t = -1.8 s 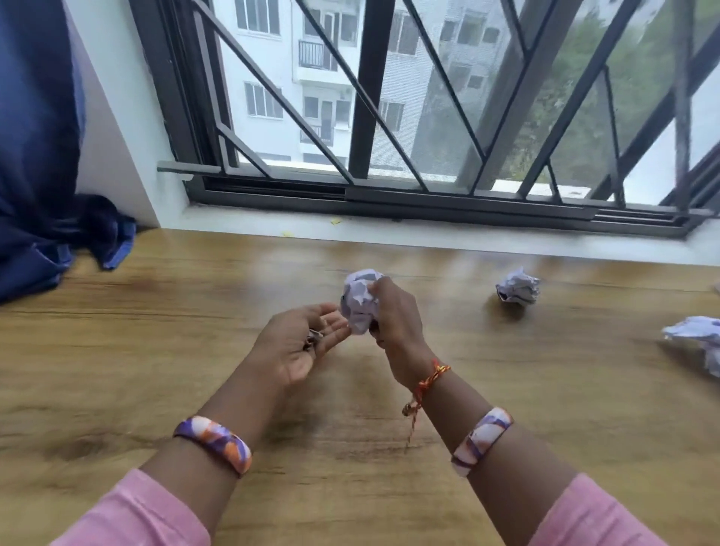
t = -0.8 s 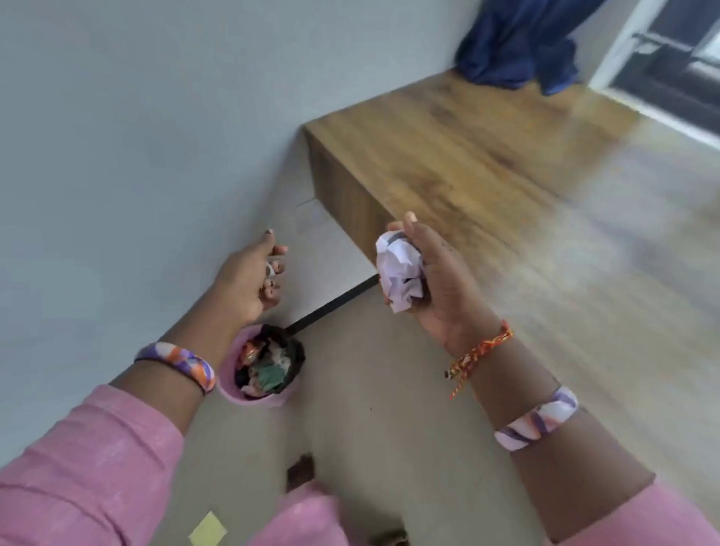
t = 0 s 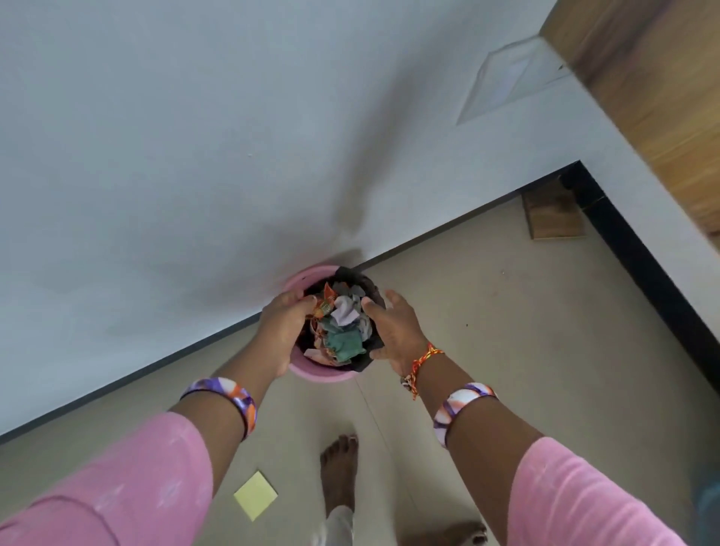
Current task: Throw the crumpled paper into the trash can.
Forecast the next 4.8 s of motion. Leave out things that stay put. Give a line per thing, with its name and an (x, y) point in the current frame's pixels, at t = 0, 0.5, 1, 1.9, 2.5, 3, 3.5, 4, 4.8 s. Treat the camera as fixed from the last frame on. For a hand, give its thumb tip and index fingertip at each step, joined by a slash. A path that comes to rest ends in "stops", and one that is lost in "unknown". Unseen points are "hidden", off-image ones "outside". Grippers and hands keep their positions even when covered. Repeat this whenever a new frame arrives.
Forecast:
crumpled white paper ball: hidden hidden hidden hidden hidden hidden outside (394, 338) (312, 300)
elongated crumpled white paper: hidden hidden hidden hidden hidden hidden hidden (559, 374) (355, 290)
left hand: (316, 299)/(319, 296) (613, 215)/(656, 207) unknown
right hand: (361, 300)/(376, 293) (641, 234)/(606, 211) unknown

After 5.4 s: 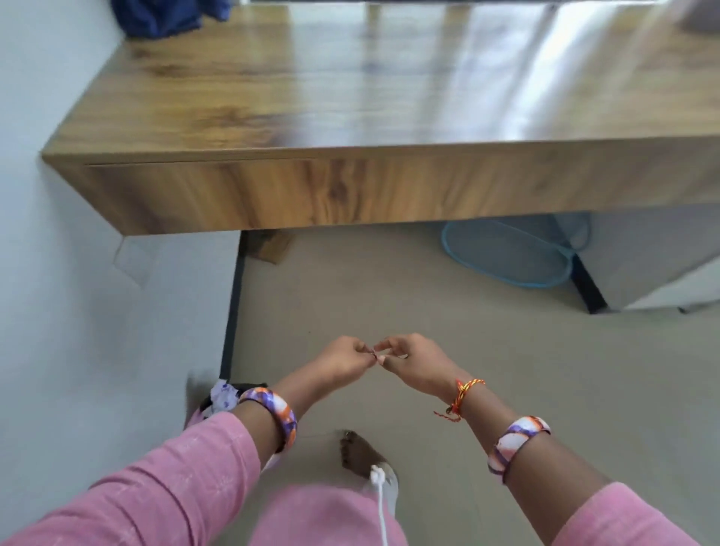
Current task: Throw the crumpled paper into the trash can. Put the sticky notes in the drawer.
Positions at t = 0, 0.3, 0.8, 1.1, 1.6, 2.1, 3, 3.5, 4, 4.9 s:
blue sticky notes: hidden outside outside outside outside outside outside outside outside (559, 527)
left hand: (375, 357)/(376, 367) (421, 527)/(422, 527) outside outside outside outside outside outside outside outside/(553, 544)
right hand: (379, 355)/(371, 351) (447, 544)/(433, 521) outside outside outside outside outside outside outside outside

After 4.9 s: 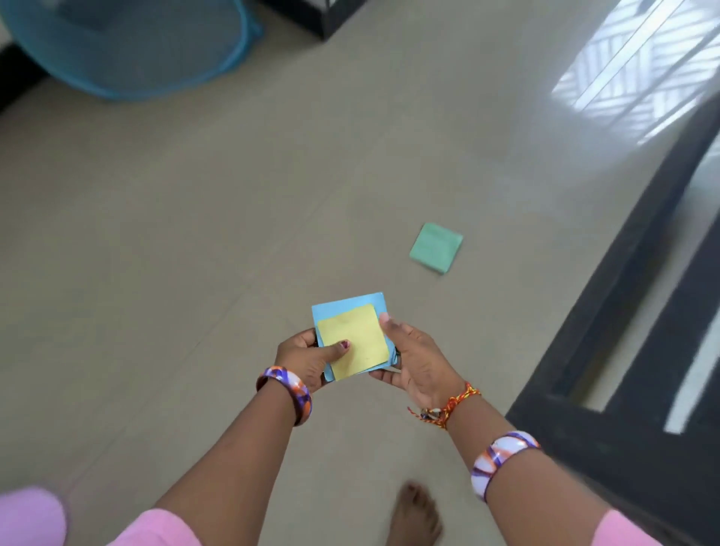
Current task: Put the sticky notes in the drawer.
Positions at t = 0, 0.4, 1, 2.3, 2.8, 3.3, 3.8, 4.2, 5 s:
yellow sticky notes: (353, 341) (407, 254) (408, 203) hidden hidden hidden hidden hidden hidden
blue sticky notes: (354, 303) (405, 231) (415, 180) hidden hidden hidden hidden hidden hidden
green sticky notes: (435, 248) (441, 244) (440, 202) hidden hidden hidden hidden hidden hidden
left hand: (349, 347)/(344, 333) (405, 259)/(406, 250) (404, 207)/(406, 195) unknown
right hand: (377, 318)/(369, 329) (454, 241)/(467, 232) (440, 196)/(435, 201) unknown

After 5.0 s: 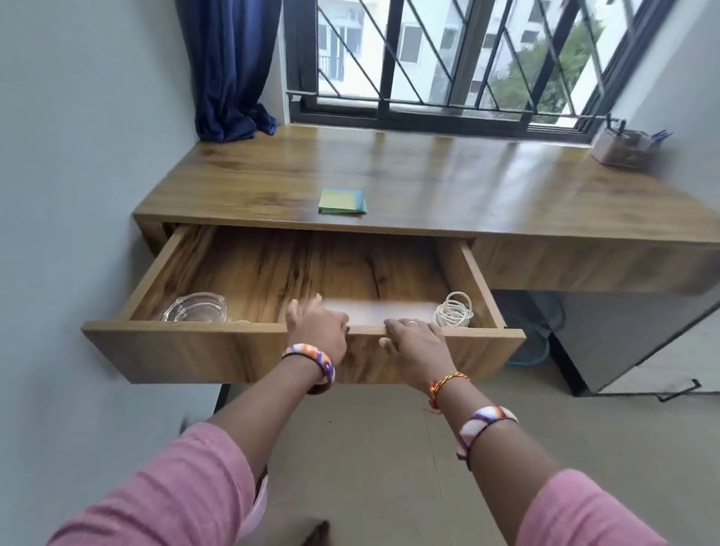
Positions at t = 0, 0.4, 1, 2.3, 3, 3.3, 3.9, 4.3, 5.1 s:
yellow sticky notes: (339, 199) (339, 199) (339, 199) (335, 197) (368, 197) (372, 197) (445, 333) (440, 361) (467, 363)
blue sticky notes: (359, 200) (359, 200) (359, 200) (354, 192) (342, 201) (344, 204) (407, 312) (429, 308) (446, 327)
wooden desk drawer: (309, 332) (307, 363) (300, 396) (330, 378) stops
left hand: (341, 322)/(346, 315) (324, 366)/(346, 368) (336, 453)/(343, 441) (323, 198)/(318, 207) (317, 207)/(305, 208) (335, 197)/(338, 207) (397, 306)/(389, 304) (411, 301)/(399, 294) (429, 334)/(430, 312)
right hand: (384, 334)/(384, 324) (402, 380)/(392, 383) (407, 461)/(400, 439) (344, 194)/(364, 199) (370, 209)/(373, 206) (375, 211)/(377, 204) (467, 329)/(463, 333) (457, 332)/(453, 314) (449, 356)/(438, 340)

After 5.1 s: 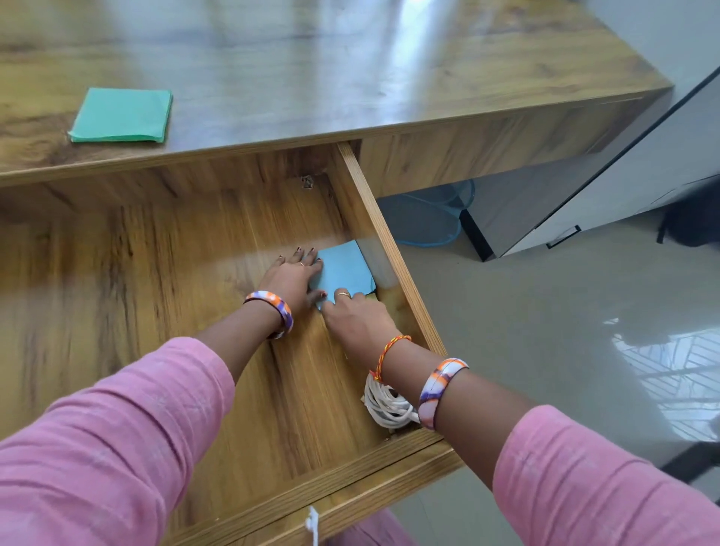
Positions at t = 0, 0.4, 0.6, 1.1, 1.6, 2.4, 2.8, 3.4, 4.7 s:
yellow sticky notes: (370, 323) (385, 320) (367, 350) stops
blue sticky notes: (343, 271) (347, 280) (347, 289) (328, 293) stops
green sticky notes: (122, 116) (122, 116) (122, 116) (122, 116) (170, 147) (308, 222) (321, 230) (327, 238) (309, 399)
wooden desk drawer: (214, 360) (214, 360) (214, 360) (214, 360) (214, 360) (214, 360) (214, 360) (214, 360) (174, 446)
left hand: (323, 287)/(321, 253) (326, 293)/(324, 257) (329, 305)/(326, 268) (199, 183)/(165, 130) (119, 175)/(131, 176) (295, 232)/(282, 229) (301, 245)/(311, 230) (323, 266)/(324, 240) outside/(201, 512)
right hand: (347, 320)/(332, 298) (350, 335)/(341, 318) (347, 330)/(338, 312) (260, 258)/(263, 244) (173, 145)/(183, 164) (334, 269)/(343, 252) (337, 281)/(338, 260) (342, 300)/(333, 276) outside

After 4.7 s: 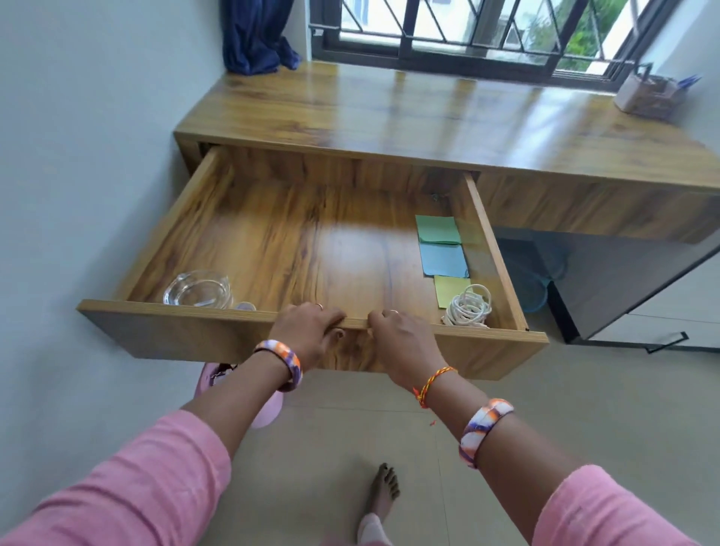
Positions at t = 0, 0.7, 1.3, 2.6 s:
wooden desk drawer: (315, 310) (319, 278) (322, 243) (338, 228)
left hand: (341, 323)/(346, 308) (344, 262)/(352, 252) (349, 197)/(349, 128) (338, 149)/(343, 143)
right hand: (382, 331)/(374, 323) (380, 262)/(375, 260) (390, 191)/(384, 153) (401, 165)/(387, 161)

